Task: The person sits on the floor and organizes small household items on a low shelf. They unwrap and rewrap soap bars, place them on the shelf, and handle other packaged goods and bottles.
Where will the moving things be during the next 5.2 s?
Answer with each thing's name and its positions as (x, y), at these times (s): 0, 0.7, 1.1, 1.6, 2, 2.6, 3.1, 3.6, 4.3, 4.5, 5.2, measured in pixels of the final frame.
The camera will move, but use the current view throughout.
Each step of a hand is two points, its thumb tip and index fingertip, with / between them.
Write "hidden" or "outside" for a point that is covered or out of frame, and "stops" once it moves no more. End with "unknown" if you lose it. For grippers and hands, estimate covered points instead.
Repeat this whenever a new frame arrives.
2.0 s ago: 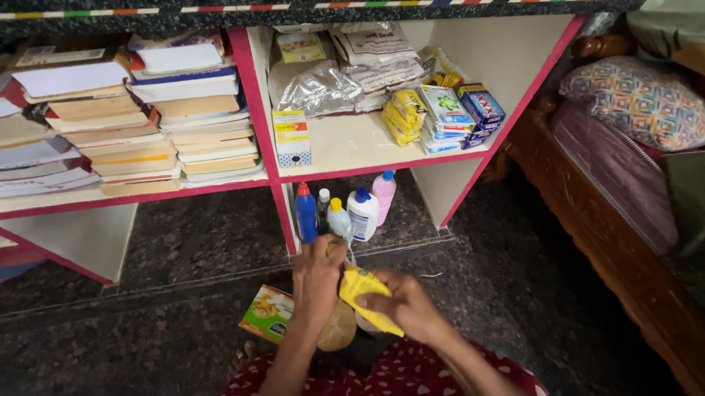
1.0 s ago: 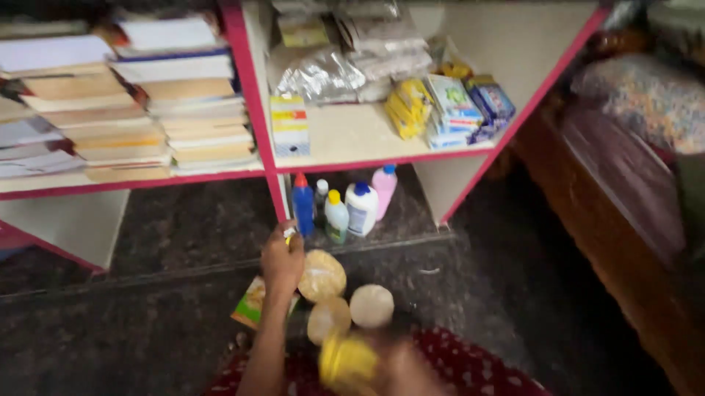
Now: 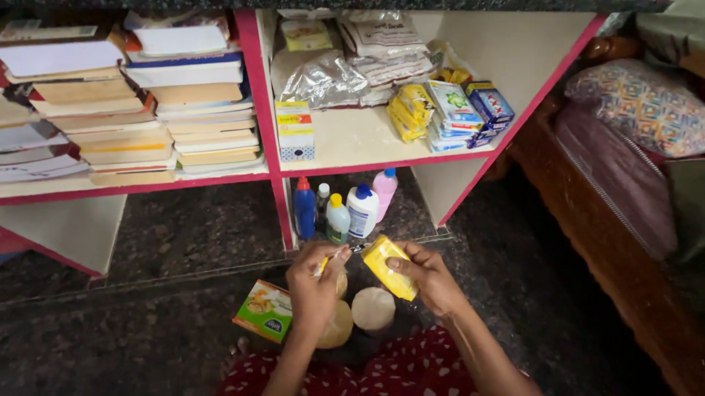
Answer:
yellow No.1 soap bar: (392, 268) (394, 262) (382, 270) (384, 262) (378, 261) (377, 267) (386, 279) (382, 282) (383, 269) (381, 271) (376, 287)
yellow No.1 soap bar: (386, 272) (377, 263) (369, 265) (372, 262) (364, 262) (358, 302) (372, 304) hidden hidden hidden (356, 283)
torn strip of wrapper tape: (325, 263) (369, 325) (371, 315) (359, 303) (361, 302) (336, 292) (354, 304) (350, 287) (363, 306) (360, 307) (343, 298)
left hand: (347, 252)/(344, 248) (390, 300)/(393, 284) (376, 293)/(383, 273) (377, 296)/(375, 256) (383, 292)/(366, 247) (361, 269)/(365, 253) (376, 286)/(377, 272) (364, 267)/(359, 262) (373, 282)/(372, 271) (367, 288)/(375, 273) (370, 288)/(370, 264)
right hand: (391, 260)/(382, 252) (393, 271)/(392, 251) (390, 263)/(376, 253) (390, 278)/(381, 239) (383, 269)/(379, 240) (381, 280)/(377, 244) (390, 282)/(383, 256) (384, 286)/(380, 271) (375, 278)/(375, 262) (376, 279)/(372, 265) (380, 284)/(372, 258)

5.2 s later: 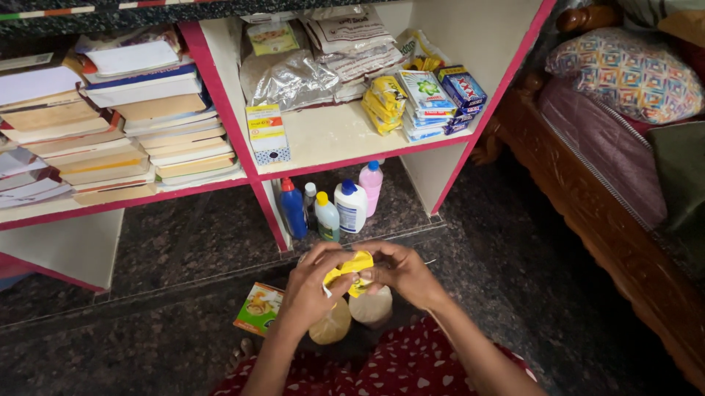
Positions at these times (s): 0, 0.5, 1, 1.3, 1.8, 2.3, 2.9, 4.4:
yellow No.1 soap bar: (360, 277) (363, 280) (360, 277) (358, 270) (364, 245) (398, 174) (434, 70) (457, 69)
yellow No.1 soap bar: (339, 275) (337, 280) (334, 286) (332, 296) (335, 286) (327, 284) (322, 289) (323, 292)
torn strip of wrapper tape: (327, 290) (338, 299) (332, 285) (323, 277) (328, 280) (286, 268) stops
left hand: (353, 278)/(351, 255) (355, 280)/(351, 263) (356, 272)/(348, 245) (353, 267)/(352, 245) (356, 263)/(346, 228) (299, 242)/(320, 238) (303, 244)/(318, 247) (306, 248)/(318, 250)
right hand: (363, 273)/(354, 248) (361, 271)/(353, 260) (365, 261)/(361, 256) (367, 261)/(367, 232) (374, 257)/(370, 241) (415, 181)/(406, 175) (455, 63)/(454, 69) (372, 99)/(397, 78)

